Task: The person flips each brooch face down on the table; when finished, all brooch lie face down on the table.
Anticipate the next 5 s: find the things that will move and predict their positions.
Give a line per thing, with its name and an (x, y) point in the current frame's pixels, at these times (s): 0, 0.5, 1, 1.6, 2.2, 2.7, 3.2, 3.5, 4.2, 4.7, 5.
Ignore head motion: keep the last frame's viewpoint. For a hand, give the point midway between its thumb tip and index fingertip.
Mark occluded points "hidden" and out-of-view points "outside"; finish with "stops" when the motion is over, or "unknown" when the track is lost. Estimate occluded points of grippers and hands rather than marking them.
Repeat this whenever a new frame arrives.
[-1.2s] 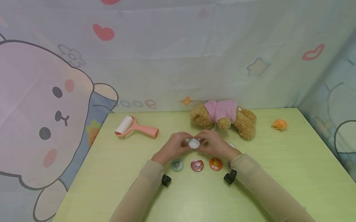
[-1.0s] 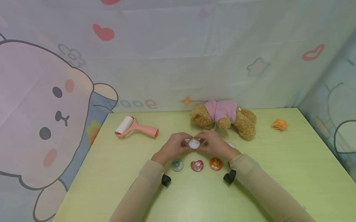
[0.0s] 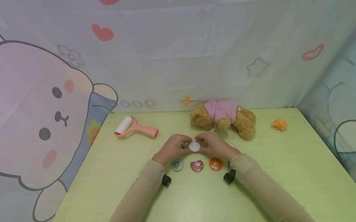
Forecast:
left hand: (191, 144) (191, 145) (190, 146) (190, 146) (190, 145) (181, 141) (174, 144) stops
right hand: (193, 142) (195, 143) (195, 144) (195, 143) (196, 144) (191, 137) (186, 139) (182, 143) (181, 145) (179, 146) (178, 146)

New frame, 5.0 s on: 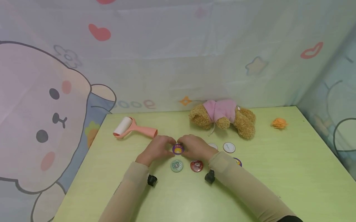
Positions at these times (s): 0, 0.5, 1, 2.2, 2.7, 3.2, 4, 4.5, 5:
left hand: (174, 147) (174, 147) (175, 147) (174, 148) (174, 145) (173, 142) stops
right hand: (178, 146) (177, 148) (177, 148) (177, 146) (177, 145) (178, 143) (179, 142) stops

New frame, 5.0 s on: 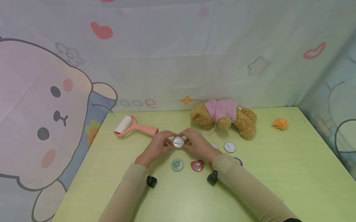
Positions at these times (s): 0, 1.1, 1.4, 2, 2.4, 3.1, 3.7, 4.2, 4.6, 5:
left hand: (176, 140) (175, 141) (176, 141) (178, 143) (177, 145) (176, 146) (176, 146) (176, 145) (178, 145) (187, 142)
right hand: (178, 139) (177, 141) (177, 141) (178, 142) (177, 144) (179, 145) (192, 134) (204, 135) (216, 137) (224, 141)

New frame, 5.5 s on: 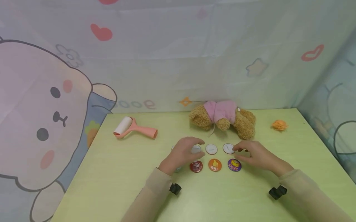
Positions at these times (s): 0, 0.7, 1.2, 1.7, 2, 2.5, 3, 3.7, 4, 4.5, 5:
left hand: (201, 146) (222, 159) (223, 163) (223, 163) (224, 164) (225, 163) (226, 162) (229, 163) (229, 163) (230, 160) (230, 159)
right hand: (229, 151) (231, 160) (231, 161) (230, 161) (230, 162) (231, 162) (230, 162) (232, 163) (232, 162) (235, 158) (235, 156)

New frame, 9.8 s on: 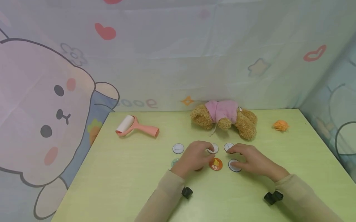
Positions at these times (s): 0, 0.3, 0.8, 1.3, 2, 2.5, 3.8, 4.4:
left hand: (211, 151) (206, 153) (205, 159) (207, 161) (210, 161) stops
right hand: (225, 155) (218, 157) (214, 161) (213, 163) (212, 162) (212, 160) (214, 161) (215, 159)

